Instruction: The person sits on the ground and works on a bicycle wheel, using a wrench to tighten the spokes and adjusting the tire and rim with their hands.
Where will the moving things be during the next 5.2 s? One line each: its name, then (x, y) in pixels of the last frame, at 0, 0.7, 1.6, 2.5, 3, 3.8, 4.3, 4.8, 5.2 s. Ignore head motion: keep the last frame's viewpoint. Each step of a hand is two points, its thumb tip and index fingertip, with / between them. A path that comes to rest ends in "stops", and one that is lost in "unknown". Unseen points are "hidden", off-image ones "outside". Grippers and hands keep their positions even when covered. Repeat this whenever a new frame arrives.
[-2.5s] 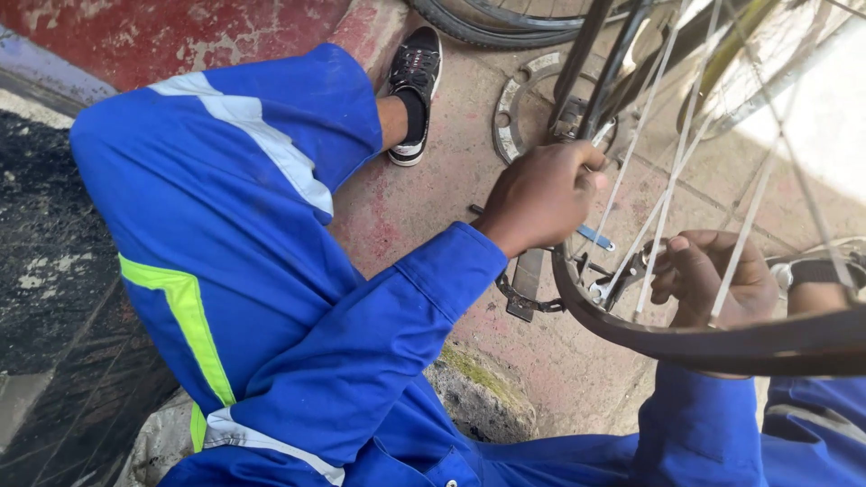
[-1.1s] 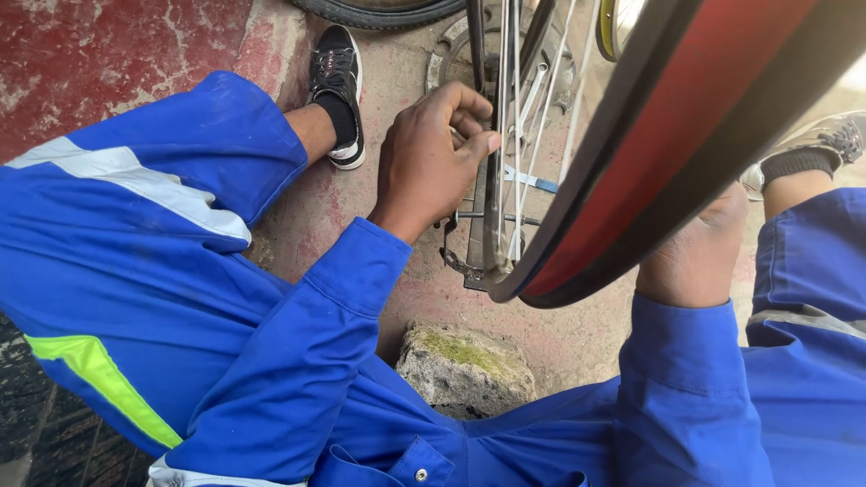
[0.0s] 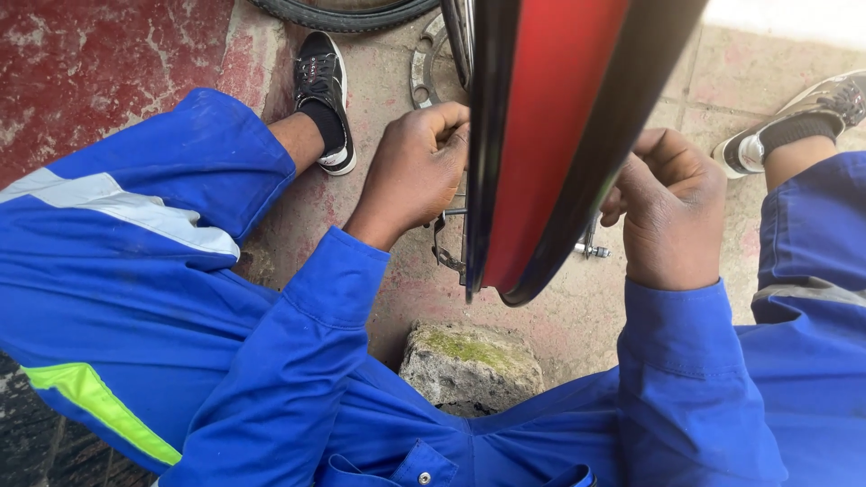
bicycle wheel with red rim tape: (555, 129) (525, 144) (527, 145) (525, 145) (530, 144) (534, 145) (581, 147) (448, 171) (462, 166)
round metal spoke wrench: hidden (595, 181) (595, 188) (590, 191) (590, 193) (591, 197) (575, 196) (561, 195) (583, 187)
left hand: (469, 135)/(480, 142) (391, 31)/(432, 75) (400, 42)/(433, 78) (430, 66)/(447, 81) (462, 112)/(487, 98) (403, 45)/(449, 83) (430, 73)/outside (390, 97)/(424, 34) (426, 112)/(464, 164)
right hand: (617, 149)/(616, 149) (609, 155)/(606, 153) (605, 155)/(605, 156) (595, 157)/(598, 159) (595, 161)/(599, 164) (596, 162)/(598, 163) (602, 172)/(593, 159) (571, 169)/(576, 168) (597, 160)/(600, 155)

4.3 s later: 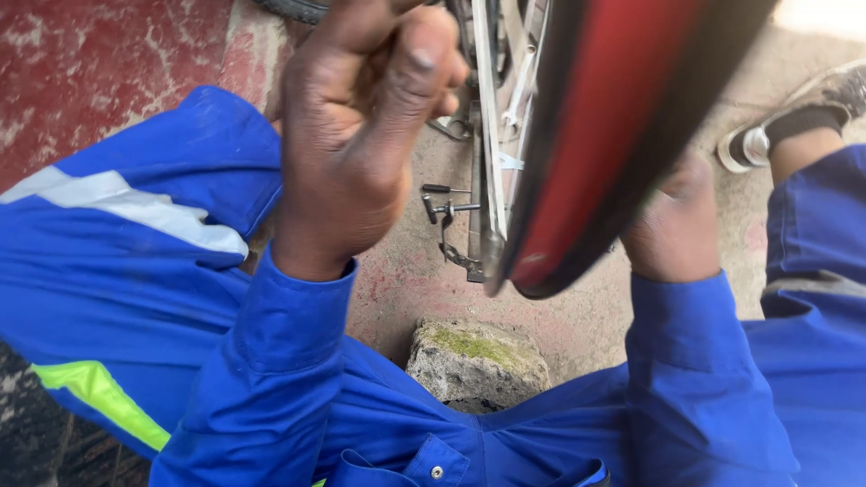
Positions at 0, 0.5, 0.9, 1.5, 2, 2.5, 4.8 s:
bicycle wheel with red rim tape: (595, 129) (454, 156) (468, 153) (394, 201) (466, 174) (504, 159) (554, 148)
round metal spoke wrench: (585, 186) (571, 186) (593, 178) (607, 172) (604, 174) (601, 176) (635, 167)
left hand: (436, 49)/outside (394, 76)/(431, 12) (432, 95)/(470, 152) (291, 105)/(374, 117) (383, 75)/(456, 84) (430, 81)/(472, 108) (435, 69)/(456, 75)
right hand: (614, 162)/(605, 148) (581, 159)/(587, 158) (608, 150)/(611, 145) (619, 137)/(623, 135) (617, 142)/(619, 136) (615, 143)/(614, 139) (665, 114)/(665, 116)

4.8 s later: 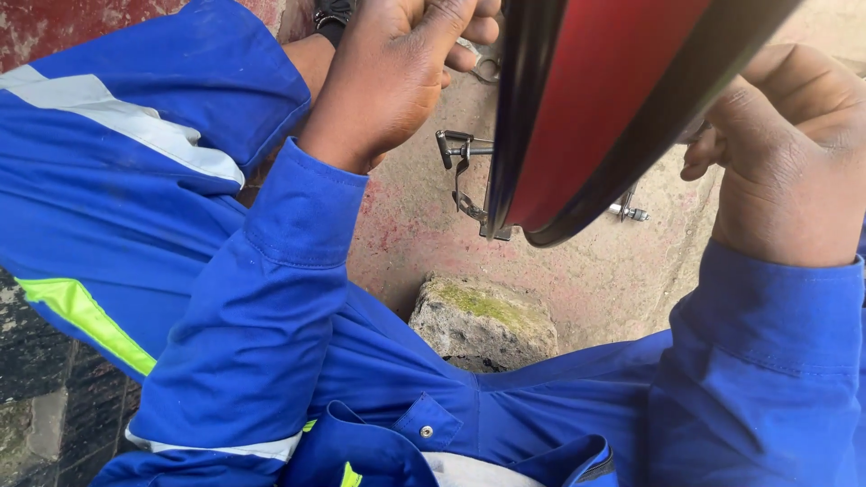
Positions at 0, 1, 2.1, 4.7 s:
bicycle wheel with red rim tape: (602, 101) (582, 106) (602, 107) (616, 101)
left hand: outside/(494, 8) outside/(455, 18) outside outside
right hand: (737, 69)/(737, 72) (700, 82)/(694, 78) (704, 86)/(692, 66) unknown

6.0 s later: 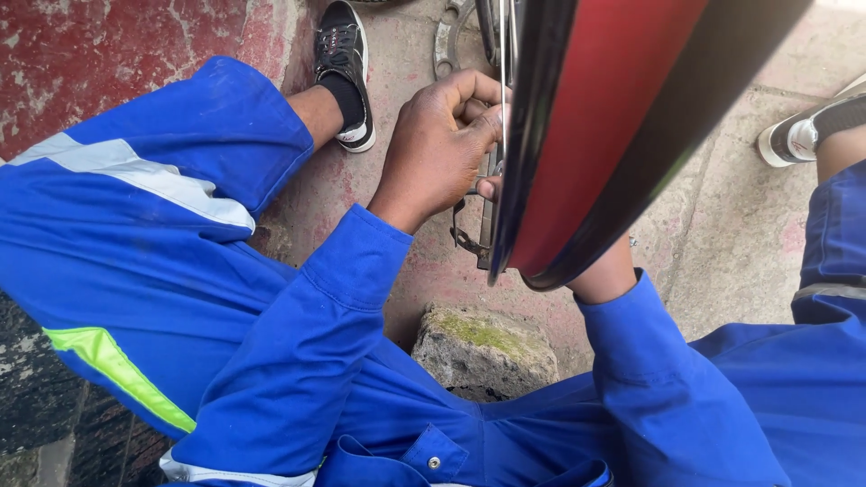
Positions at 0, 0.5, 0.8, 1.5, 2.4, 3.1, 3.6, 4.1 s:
bicycle wheel with red rim tape: (609, 129) (642, 118) (657, 114) (608, 119) (593, 122) (622, 121) (652, 117) (666, 111)
left hand: (504, 118)/(510, 110) (506, 118)/(513, 113) (512, 127)/(513, 122) (509, 127)/(509, 118) (506, 130)/(509, 128) (510, 130)/(513, 125) (505, 131)/(513, 128) (509, 140)/(515, 136)

